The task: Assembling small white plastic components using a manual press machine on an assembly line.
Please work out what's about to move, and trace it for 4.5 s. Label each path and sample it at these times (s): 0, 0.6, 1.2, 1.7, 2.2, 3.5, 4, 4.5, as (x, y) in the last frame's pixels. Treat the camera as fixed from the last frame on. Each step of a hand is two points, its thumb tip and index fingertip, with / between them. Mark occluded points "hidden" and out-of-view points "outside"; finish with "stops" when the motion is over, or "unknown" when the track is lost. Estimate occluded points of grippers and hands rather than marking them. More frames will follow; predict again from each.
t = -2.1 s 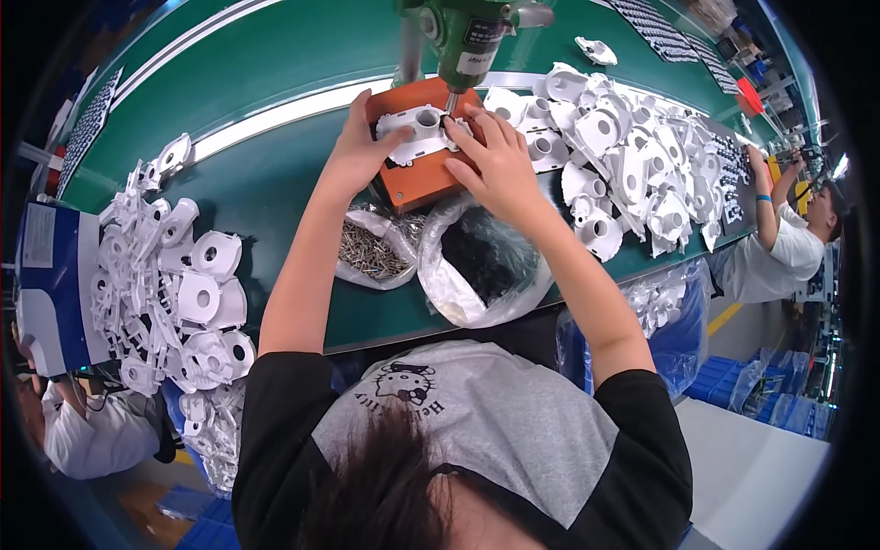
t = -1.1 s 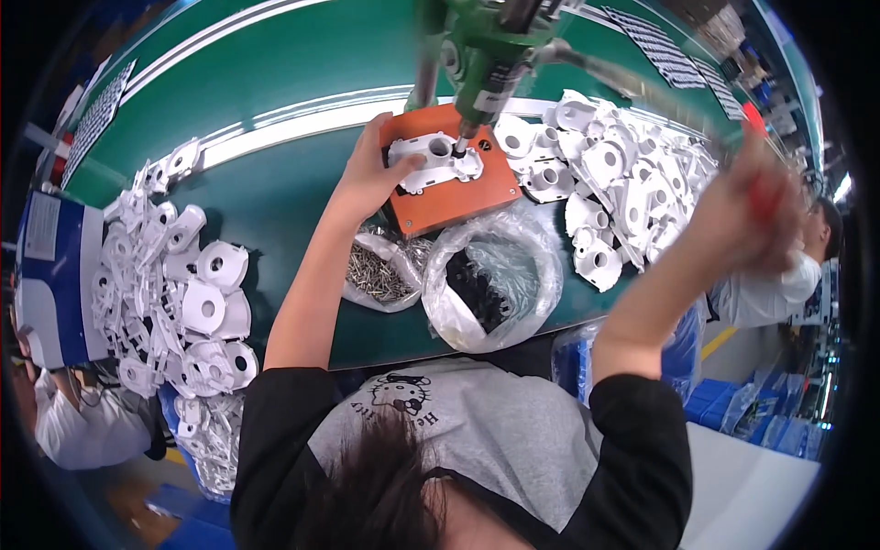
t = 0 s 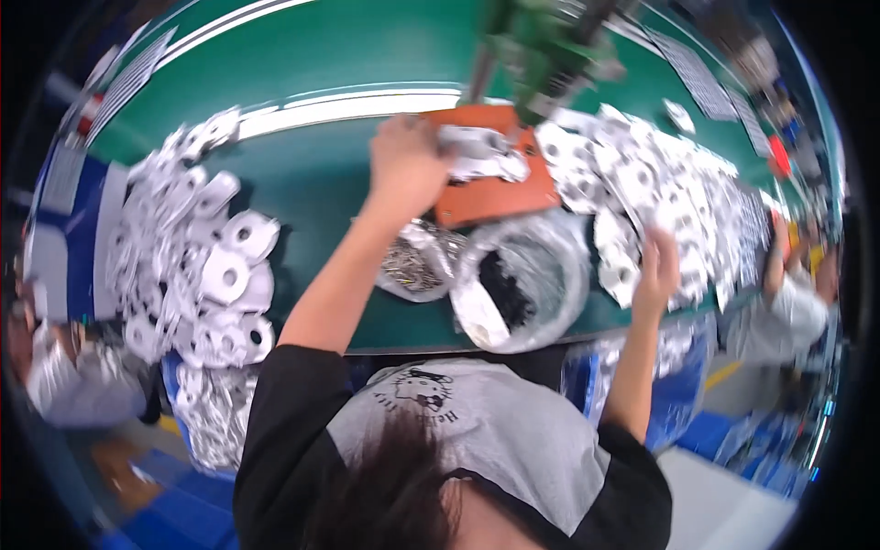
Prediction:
white plastic housing assembly: (480, 154) (317, 71) (337, 58) stops
white plastic cover plate with hole: (220, 128) (220, 128) (197, 134) (368, 64) (564, 195) (471, 165) (478, 162) (494, 164)
white plastic housing with tube: (619, 279) (619, 279) (619, 279) (624, 243) (632, 225) (486, 154) (489, 150) (497, 153)
left hand: (448, 147)/(426, 141) (313, 75)/(312, 77) (221, 126)/(216, 131) (332, 60)/(333, 48) (504, 174)/(518, 140) (457, 133)/(444, 132) (463, 136)/(452, 125) (464, 170)/(465, 160)
right hand: (650, 240)/(650, 229) (634, 290)/(646, 276) (600, 290)/(632, 272) (613, 275)/(628, 241) (631, 242)/(633, 210) (597, 248)/(604, 228) (593, 260)/(598, 244) (575, 259)/(578, 245)

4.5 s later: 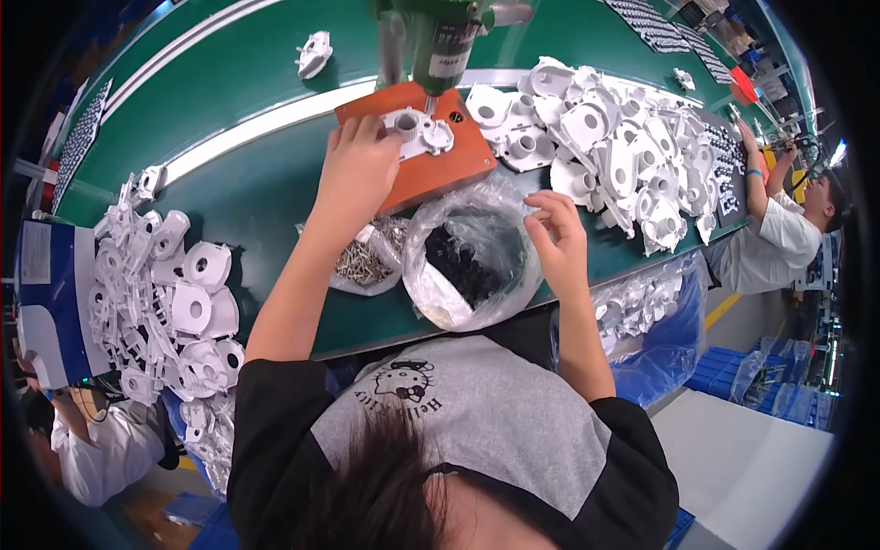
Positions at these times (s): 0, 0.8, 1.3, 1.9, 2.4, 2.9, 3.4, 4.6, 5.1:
white plastic cover plate with hole: (410, 140) (397, 139) (396, 137) (393, 139) (396, 144) (394, 143) (394, 141) (394, 137) (390, 131)
small black plastic piece: hidden hidden (467, 115) (430, 120) (429, 124) (429, 124) (429, 124) (428, 125) (421, 120)
left hand: (390, 153)/(390, 143) (413, 182)/(397, 150) (418, 184)/(398, 152) (402, 170)/(398, 152) (378, 159)/(390, 149) (382, 158)/(391, 150) (394, 170)/(392, 164) (386, 173)/(390, 160) (384, 173)/(386, 159)
right hand: (527, 220)/(528, 204) (457, 241)/(456, 226) (482, 125)/(466, 114) (438, 140)/(435, 128) (411, 199)/(407, 185) (363, 262)/(365, 253) (447, 114)/(451, 120) (427, 122)/(456, 112) (645, 172)/(643, 163)

